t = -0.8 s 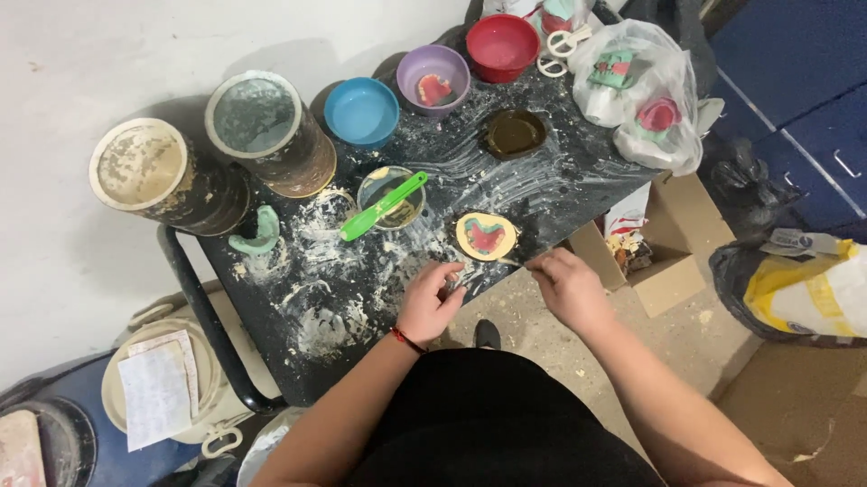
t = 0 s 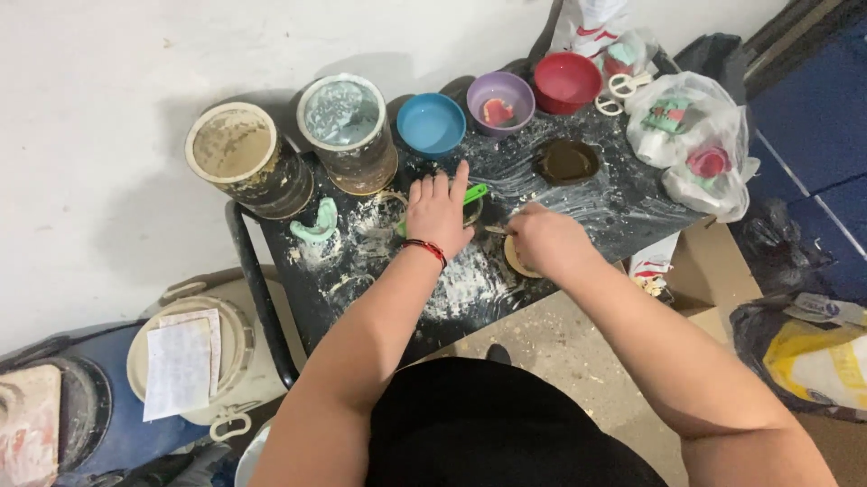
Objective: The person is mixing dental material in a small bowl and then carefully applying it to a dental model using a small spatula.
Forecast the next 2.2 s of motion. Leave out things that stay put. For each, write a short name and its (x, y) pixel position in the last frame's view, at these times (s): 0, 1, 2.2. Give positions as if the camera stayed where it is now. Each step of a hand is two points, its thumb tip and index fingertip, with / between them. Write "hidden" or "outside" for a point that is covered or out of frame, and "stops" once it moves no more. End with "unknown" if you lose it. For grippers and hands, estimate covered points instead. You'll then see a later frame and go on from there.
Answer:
dental model in yellow plaster with dark base mold: (526, 253) (533, 255) (612, 273)
small metal spatula: (507, 231) (590, 224) (671, 283)
left hand: (470, 234)/(461, 161) (525, 272)/(542, 220) (639, 351)/(681, 189)
right hand: (514, 234)/(514, 232) (600, 240)/(602, 225) (638, 311)/(644, 296)

